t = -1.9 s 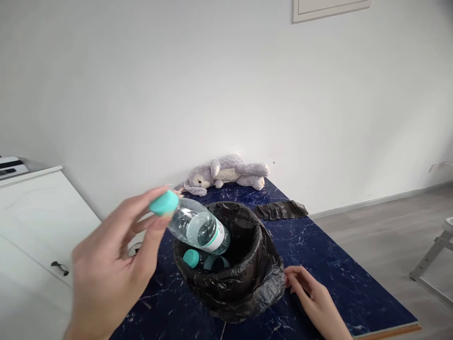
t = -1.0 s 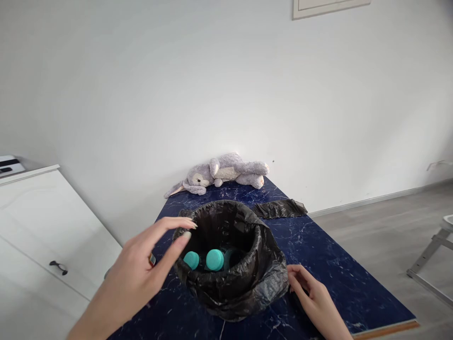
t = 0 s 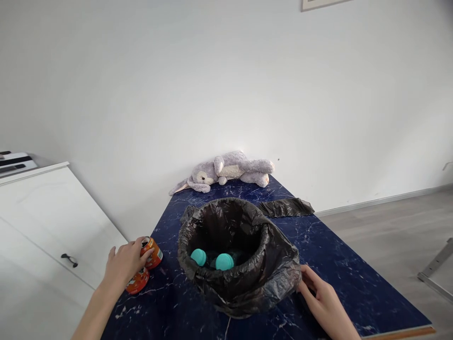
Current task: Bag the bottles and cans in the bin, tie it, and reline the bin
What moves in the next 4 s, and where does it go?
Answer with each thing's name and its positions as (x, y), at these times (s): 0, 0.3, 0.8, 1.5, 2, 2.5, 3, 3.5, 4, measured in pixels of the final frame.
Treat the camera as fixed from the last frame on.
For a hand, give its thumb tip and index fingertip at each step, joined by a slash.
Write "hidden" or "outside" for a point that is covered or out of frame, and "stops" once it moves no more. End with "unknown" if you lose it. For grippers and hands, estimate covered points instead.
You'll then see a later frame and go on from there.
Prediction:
orange soda can: (151, 253) (156, 251) (144, 197) (223, 248) stops
orange soda can: (137, 280) (137, 280) (137, 280) (137, 280) (137, 280) (136, 269) (165, 214) (230, 227) (235, 242)
left hand: (150, 247)/(145, 240) (155, 242)/(147, 235) (141, 206)/(107, 190) (158, 234)/(149, 216) (135, 270)/(128, 258) (136, 261)/(124, 252) (166, 226)/(136, 196) (213, 223)/(206, 197) (172, 231)/(183, 239)

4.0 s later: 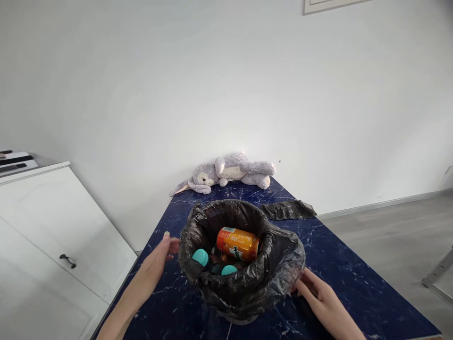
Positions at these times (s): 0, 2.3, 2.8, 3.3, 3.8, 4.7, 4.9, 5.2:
black trash bag with contents: (241, 263) (240, 260) (244, 266) (238, 255) (228, 231) (228, 240) (226, 240) (221, 244)
left hand: (173, 233)/(183, 240) (161, 227)/(152, 236) (141, 264)/(152, 258) unknown

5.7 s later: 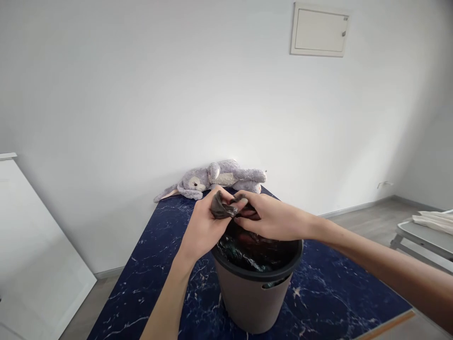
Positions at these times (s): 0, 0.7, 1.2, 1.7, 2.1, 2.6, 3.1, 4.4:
black trash bag with contents: (251, 244) (252, 234) (242, 234) (252, 236) (256, 236) stops
left hand: (243, 201)/(230, 210) (225, 187)/(224, 199) (227, 220)/(237, 227) (241, 223)/(208, 177) (247, 224)/(240, 220) (235, 224)/(240, 225) (237, 223)/(235, 222) (230, 196)/(240, 211)
right hand: (239, 220)/(239, 217) (250, 183)/(246, 197) (224, 253)/(225, 229) (227, 193)/(226, 210) (229, 196)/(234, 207) (253, 220)/(263, 231) (285, 211)/(261, 206) (257, 198)/(256, 214)

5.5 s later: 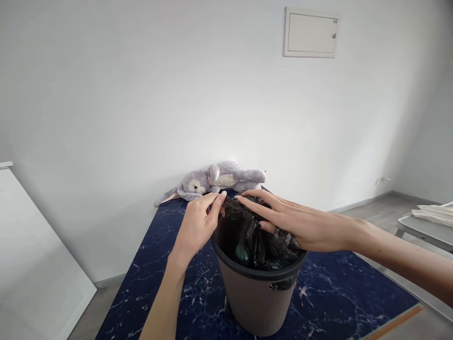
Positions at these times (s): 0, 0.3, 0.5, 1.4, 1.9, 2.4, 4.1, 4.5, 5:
black trash bag with contents: (260, 240) (259, 239) (258, 236) (258, 237) (257, 232) (256, 234) (351, 168) (337, 205) (324, 219)
mauve waste bin with dark rim: (259, 280) (259, 280) (259, 280) (259, 280) (259, 280) (259, 280) (257, 269) (253, 262) (239, 242)
left hand: (226, 194)/(223, 215) (220, 189)/(216, 214) (216, 190)/(213, 212) (218, 193)/(223, 187) (208, 191)/(208, 209) (202, 185)/(210, 196) (218, 219)/(225, 202) (218, 216)/(223, 193) (207, 216)/(214, 191)
right hand: (267, 225)/(236, 197) (267, 222)/(240, 188) (266, 218)/(242, 181) (266, 212)/(250, 202) (271, 211)/(256, 209) (267, 209)/(255, 213) (358, 135)/(354, 146) (342, 175)/(350, 183) (331, 187)/(332, 194)

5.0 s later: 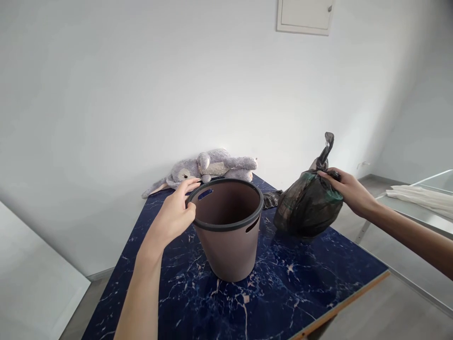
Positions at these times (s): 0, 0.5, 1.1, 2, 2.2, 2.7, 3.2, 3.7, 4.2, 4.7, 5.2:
black trash bag with contents: (310, 202) (307, 202) (295, 207) (292, 211) stops
mauve waste bin with dark rim: (228, 230) (215, 222) (214, 223) (211, 221) stops
left hand: (192, 206)/(200, 180) (181, 206)/(187, 180) (180, 206)/(186, 182) (176, 207)/(185, 184) (179, 199)/(184, 181) (156, 202)/(154, 199) (186, 232)/(186, 233) (188, 235)/(188, 237) stops
right hand: (317, 172)/(318, 178) (304, 188)/(307, 190) (280, 226)/(274, 218) (262, 282)/(257, 284) (262, 278)/(259, 285) (263, 275)/(259, 283) (263, 272)/(259, 280) stops

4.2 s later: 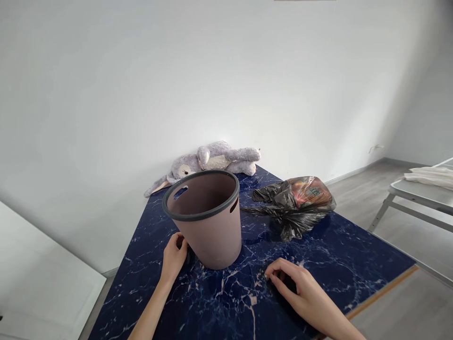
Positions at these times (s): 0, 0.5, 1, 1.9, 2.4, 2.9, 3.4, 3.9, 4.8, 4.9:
empty black trash bag: (265, 193) (265, 193) (265, 193) (264, 193) (263, 195) (258, 201) (250, 225) (236, 274) (288, 281) (300, 281)
left hand: (188, 235)/(189, 236) (188, 236)/(190, 236) (189, 235)/(190, 235) (188, 236)/(189, 234) (188, 237)/(189, 235) (189, 236)/(191, 236) (189, 236)/(191, 237) (188, 237)/(190, 237) (171, 235)/(168, 235) (171, 238)/(165, 237)
right hand: (271, 273)/(267, 282) (270, 274)/(267, 282) (269, 271)/(266, 279) (245, 206)/(248, 198) (244, 208)/(245, 198) (241, 223)/(239, 212) (252, 291)/(240, 262) (266, 307)/(253, 303) (343, 276)/(329, 235) (358, 271)/(348, 228)

